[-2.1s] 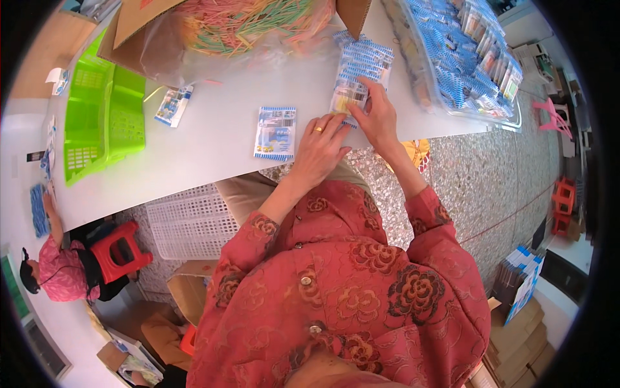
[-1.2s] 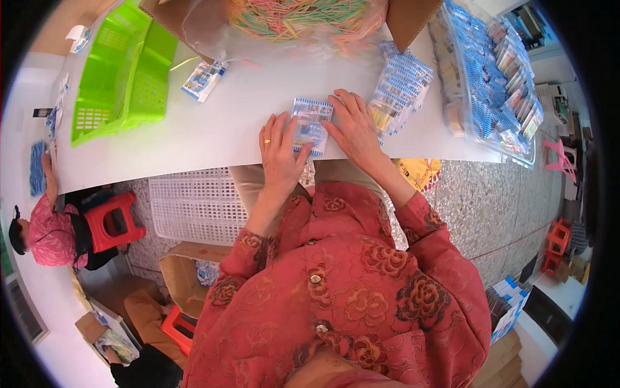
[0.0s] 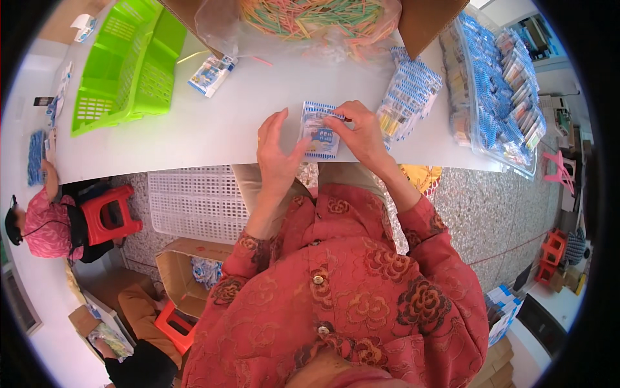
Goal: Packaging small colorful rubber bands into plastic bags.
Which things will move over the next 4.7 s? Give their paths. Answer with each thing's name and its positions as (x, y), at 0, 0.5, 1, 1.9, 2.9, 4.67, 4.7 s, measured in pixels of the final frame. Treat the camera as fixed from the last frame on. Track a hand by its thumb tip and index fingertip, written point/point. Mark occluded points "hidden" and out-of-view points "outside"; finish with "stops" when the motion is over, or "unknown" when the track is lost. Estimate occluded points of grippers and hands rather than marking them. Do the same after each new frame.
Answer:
blue and white printed plastic bag: (318, 130) (316, 133) (312, 135) (306, 125) (301, 119) (309, 117) (308, 118)
left hand: (306, 141)/(287, 115) (311, 145)/(308, 141) (309, 142)/(305, 144) (303, 133)/(299, 128) (302, 129)/(300, 129) (307, 128)/(304, 125) (307, 128)/(304, 125)
right hand: (328, 120)/(332, 116) (324, 131)/(326, 125) (327, 140)/(325, 118) (313, 135)/(312, 129) (377, 17)/(371, 12) (321, 67)/(320, 64) (321, 67)/(321, 64)

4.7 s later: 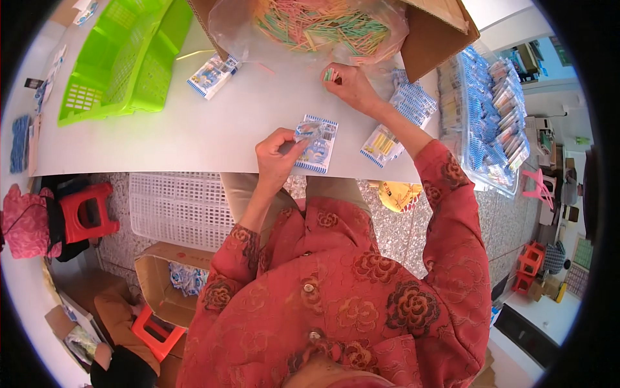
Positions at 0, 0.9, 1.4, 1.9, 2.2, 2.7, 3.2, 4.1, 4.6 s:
blue and white printed plastic bag: (308, 132) (314, 135) (310, 136) (314, 129) (309, 135) (312, 134) (314, 133) (310, 131) (331, 137)
bunch of green rubber bands: (329, 75) (327, 107) (322, 116) (317, 120) (316, 126) (318, 125) (319, 125) (307, 136) (327, 142)
left hand: (303, 142)/(301, 139) (306, 144)/(301, 142) (306, 146)/(300, 143) (306, 143)/(302, 139) (303, 145)/(302, 142) (305, 143)/(303, 142) (304, 144)/(300, 143) (304, 144)/(305, 133) (323, 149)/(323, 141)
right hand: (322, 82)/(321, 79) (320, 116)/(319, 114) (317, 127)/(316, 123) (322, 110)/(313, 104) (362, 45)/(359, 41) (347, 50)/(349, 45) (351, 57)/(351, 58) (326, 130)/(322, 123) (338, 148)/(333, 137)

